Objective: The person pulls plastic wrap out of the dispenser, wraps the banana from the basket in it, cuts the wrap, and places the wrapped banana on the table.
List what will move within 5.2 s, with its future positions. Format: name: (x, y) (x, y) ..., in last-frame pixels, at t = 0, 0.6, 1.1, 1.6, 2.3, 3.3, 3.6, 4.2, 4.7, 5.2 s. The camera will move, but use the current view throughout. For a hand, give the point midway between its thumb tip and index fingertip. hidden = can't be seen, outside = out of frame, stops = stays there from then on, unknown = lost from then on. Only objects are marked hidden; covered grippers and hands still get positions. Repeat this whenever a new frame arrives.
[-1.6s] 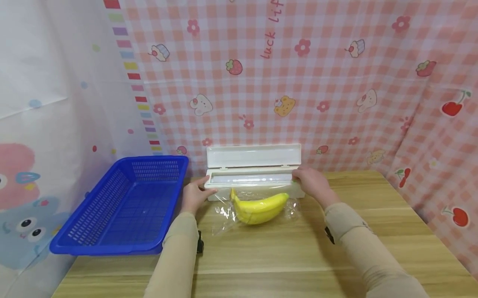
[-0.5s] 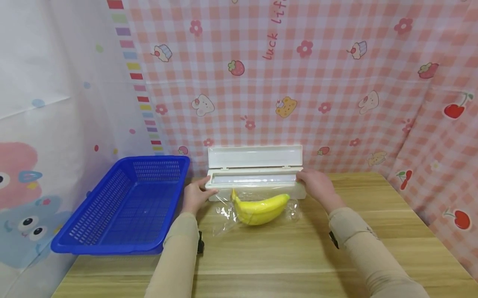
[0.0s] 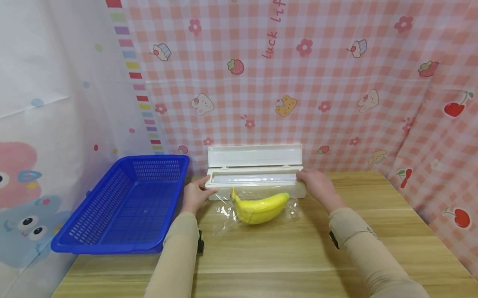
left hand: (214, 181) (214, 181) (214, 181) (214, 181) (213, 181) (216, 185) (217, 187) (220, 192) (224, 195) (238, 192)
right hand: (298, 180) (299, 180) (302, 180) (301, 180) (294, 182) (286, 183) (287, 184) (288, 185) (288, 188) (281, 186)

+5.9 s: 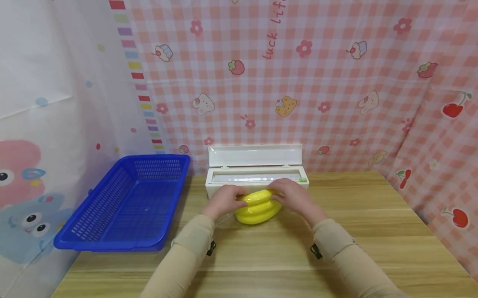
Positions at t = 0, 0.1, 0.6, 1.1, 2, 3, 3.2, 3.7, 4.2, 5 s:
yellow banana bunch: (258, 207) (258, 208) (260, 212) (263, 218) (262, 228) stops
clear plastic wrap sheet: (258, 205) (258, 206) (260, 209) (261, 210) (262, 223) (263, 225) (264, 225) (264, 225) (265, 226) (263, 230)
left hand: (248, 199) (248, 199) (251, 207) (251, 217) (247, 224) (247, 227) (242, 224) (237, 224) (240, 220) (247, 209)
right hand: (266, 191) (266, 192) (271, 202) (274, 214) (273, 232) (270, 216) (273, 206) (274, 204) (273, 216) (271, 223)

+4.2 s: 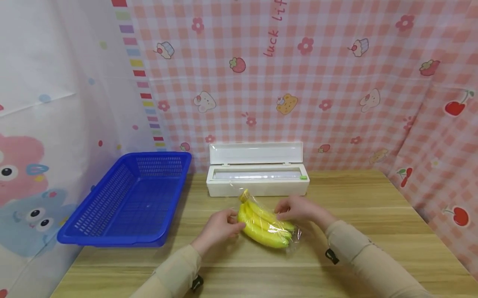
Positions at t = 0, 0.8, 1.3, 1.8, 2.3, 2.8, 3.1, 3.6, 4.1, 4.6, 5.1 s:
left hand: (241, 217) (247, 207) (248, 205) (246, 195) (251, 196) stops
right hand: (273, 213) (272, 221) (272, 223) (272, 200) (265, 198) (263, 201) (263, 203) (263, 202) (264, 198) stops

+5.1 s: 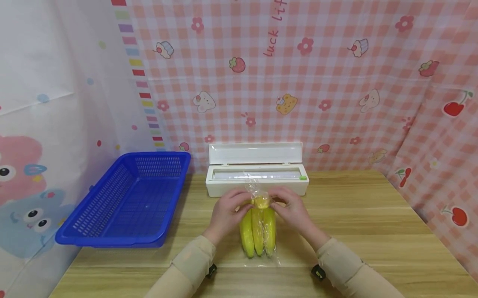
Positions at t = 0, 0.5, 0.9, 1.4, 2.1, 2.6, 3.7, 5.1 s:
left hand: (252, 198) (251, 200) (250, 204) (249, 231) (259, 223) (257, 218) (258, 222) (251, 222)
right hand: (264, 197) (264, 200) (264, 203) (263, 205) (262, 208) (261, 211) (259, 195) (261, 217)

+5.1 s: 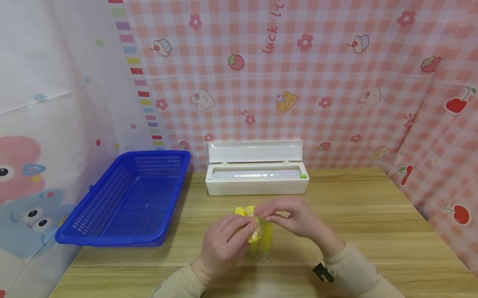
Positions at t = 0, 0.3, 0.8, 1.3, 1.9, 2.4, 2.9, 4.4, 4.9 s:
yellow banana bunch: (257, 229) (257, 230) (257, 230) (256, 229) (257, 230) (256, 230) (254, 228) (255, 215) (252, 211)
clear plastic wrap sheet: (257, 229) (257, 230) (257, 230) (256, 229) (257, 230) (256, 230) (254, 228) (254, 218) (252, 214)
left hand: (250, 222) (246, 222) (248, 216) (248, 217) (246, 216) (246, 216) (242, 216) (234, 209) (237, 206)
right hand: (260, 216) (260, 222) (260, 220) (254, 214) (250, 212) (249, 211) (249, 209) stops

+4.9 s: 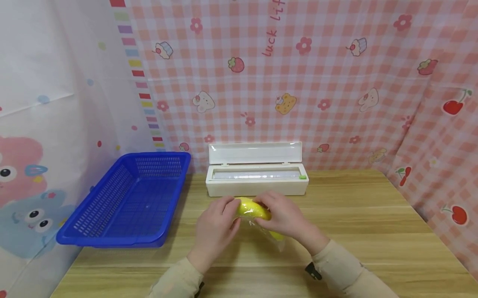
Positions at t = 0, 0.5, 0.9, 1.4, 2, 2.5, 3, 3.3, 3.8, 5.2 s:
yellow banana bunch: (252, 211) (253, 212) (252, 210) (252, 205) (251, 204) (250, 210) (254, 217) (255, 222) stops
clear plastic wrap sheet: (252, 214) (253, 214) (252, 212) (252, 208) (251, 208) (251, 214) (254, 219) (255, 222) stops
left hand: (237, 206) (243, 207) (239, 207) (232, 202) (234, 205) (241, 207) (254, 203) (256, 201) (256, 204) (254, 206)
right hand: (253, 209) (251, 210) (253, 207) (263, 205) (268, 201) (264, 201) (260, 202) (258, 204) stops

